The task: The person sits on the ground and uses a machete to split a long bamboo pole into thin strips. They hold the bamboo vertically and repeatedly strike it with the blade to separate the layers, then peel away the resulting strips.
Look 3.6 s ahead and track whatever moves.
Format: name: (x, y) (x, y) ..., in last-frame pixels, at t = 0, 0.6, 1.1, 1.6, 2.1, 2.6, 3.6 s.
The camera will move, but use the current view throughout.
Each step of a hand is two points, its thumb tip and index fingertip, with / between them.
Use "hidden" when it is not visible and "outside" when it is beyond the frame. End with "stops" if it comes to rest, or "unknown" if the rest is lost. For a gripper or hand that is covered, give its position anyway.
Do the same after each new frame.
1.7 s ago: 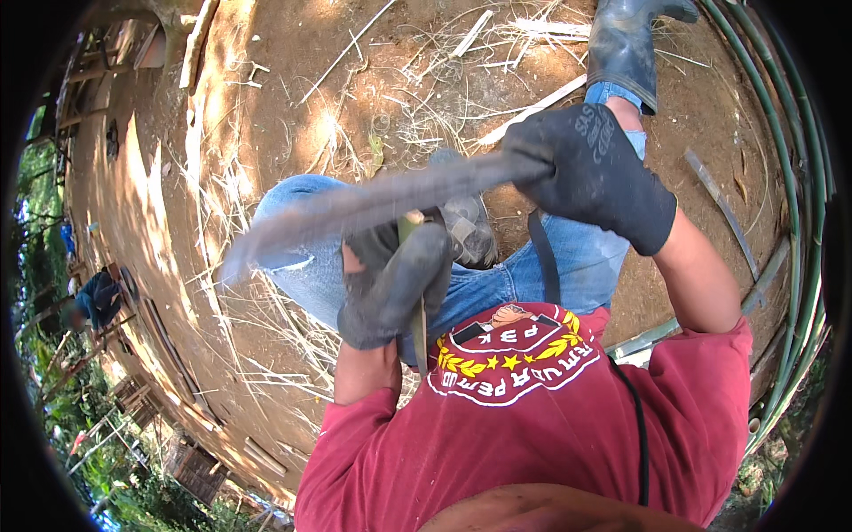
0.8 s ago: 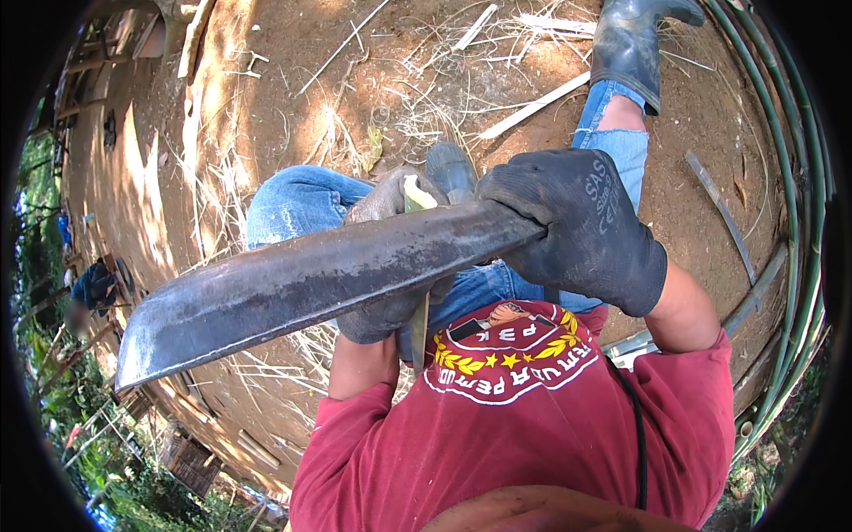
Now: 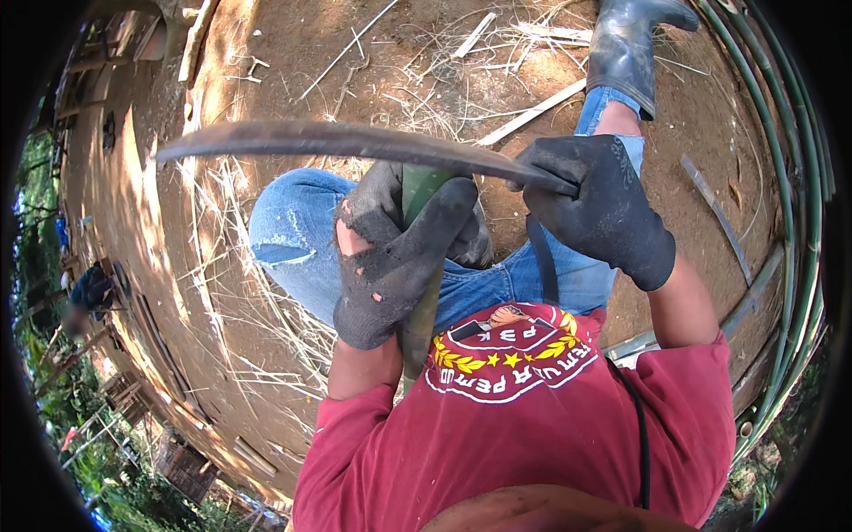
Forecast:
steel machete: (373, 141) (347, 263) (345, 287) (318, 269) (360, 263) (365, 276) (531, 46)
green split bamboo piece: (423, 219) (432, 204) (428, 214) (424, 304) (443, 205) (446, 216) (428, 238)
left hand: (462, 190)/(450, 164) (449, 218)/(449, 196) (437, 214)/(428, 189) (421, 267)/(446, 235) (447, 217)/(444, 188) (474, 237)/(452, 199) (449, 196)/(453, 188)
right hand: (536, 186)/(526, 178) (505, 227)/(497, 187) (498, 238)/(484, 189) (476, 189)/(481, 164) (517, 229)/(512, 192) (508, 243)/(512, 206) (563, 137)/(563, 143)

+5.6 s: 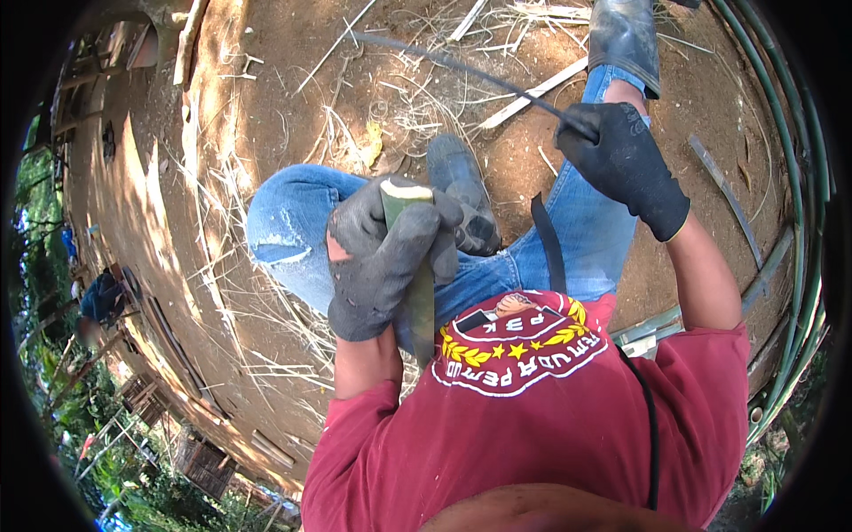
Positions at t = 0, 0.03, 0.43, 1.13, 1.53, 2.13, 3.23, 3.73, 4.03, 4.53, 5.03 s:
steel machete: (473, 70) (473, 56) (352, 254) (438, 118) (569, 39) (533, 60) (342, 268) (353, 212) (348, 209) (327, 272) (330, 271)
green split bamboo piece: (413, 239) (416, 240) (423, 294) (405, 248) (415, 229) (425, 230) (446, 211) (436, 316) (436, 310) (431, 223) (426, 217)
left hand: (435, 220)/(444, 224) (438, 215)/(444, 218) (451, 228)/(434, 214) (450, 229)/(425, 217) (442, 191)/(439, 155) (448, 202)/(452, 186) (470, 253)/(456, 201) (434, 222)/(430, 195) (423, 225)/(418, 203) (447, 243)/(425, 195) (437, 241)/(405, 198)
right hand: (562, 141)/(569, 142) (562, 143)/(568, 145) (510, 224)/(512, 205) (544, 147)/(552, 147) (576, 133)/(565, 141) (552, 177)/(534, 177) (469, 250)/(464, 209) (482, 221)/(486, 196) (491, 239)/(494, 222) (474, 268)/(472, 223) (466, 257)/(461, 201)

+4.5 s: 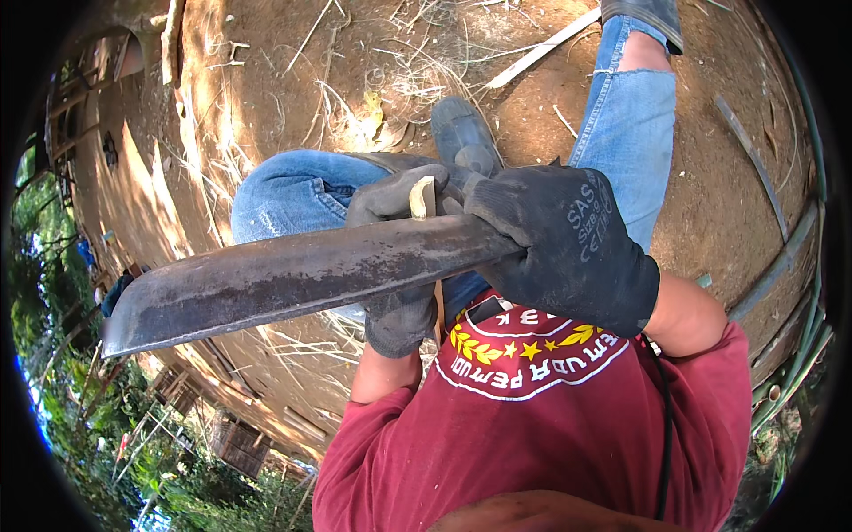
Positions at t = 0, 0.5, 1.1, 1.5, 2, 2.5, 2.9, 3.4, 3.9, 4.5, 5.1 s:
steel machete: (313, 271) (317, 269) (321, 266) (326, 264) (421, 158) (335, 267) (331, 279) (358, 235) (332, 296) (327, 293) (346, 273)
green split bamboo piece: (423, 206) (420, 196) (421, 206) (419, 204) (417, 213) (439, 205) (442, 209) (448, 189) (450, 213) (448, 211) (452, 203)
left hand: (442, 234)/(417, 170) (434, 226)/(397, 174) (435, 233)/(415, 176) (428, 239)/(408, 172) (422, 227)/(416, 186) (479, 240)/(479, 196) (496, 237)/(483, 205) (471, 231)/(436, 189) (484, 236)/(460, 183) (483, 233)/(453, 181) (486, 239)/(465, 193)
right hand: (481, 251)/(476, 201) (473, 237)/(461, 174) (493, 249)/(497, 221) (496, 246)/(495, 213) (546, 198)/(555, 191) (506, 243)/(503, 208) (502, 242)/(504, 211) (535, 238)/(534, 214) (499, 251)/(492, 215) (491, 255)/(479, 206) (523, 234)/(525, 215)

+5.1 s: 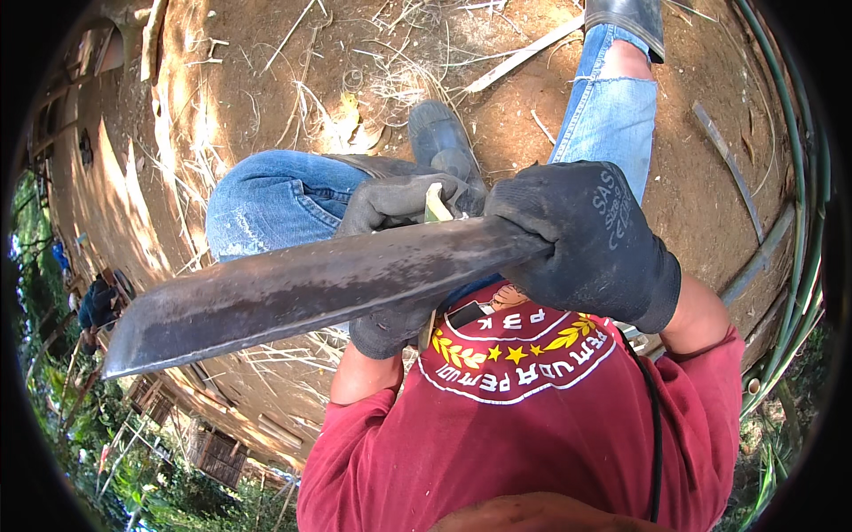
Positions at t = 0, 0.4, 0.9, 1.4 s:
steel machete: (326, 283) (319, 304) (337, 232) (323, 297)
green split bamboo piece: (435, 210) (438, 217) (426, 333) (443, 216)
left hand: (470, 247)/(448, 200) (469, 249)/(438, 191) (477, 240)/(454, 191) (484, 245)/(466, 198)
right hand: (505, 241)/(508, 221) (482, 249)/(476, 219) (496, 230)/(506, 212) (485, 251)/(493, 224)

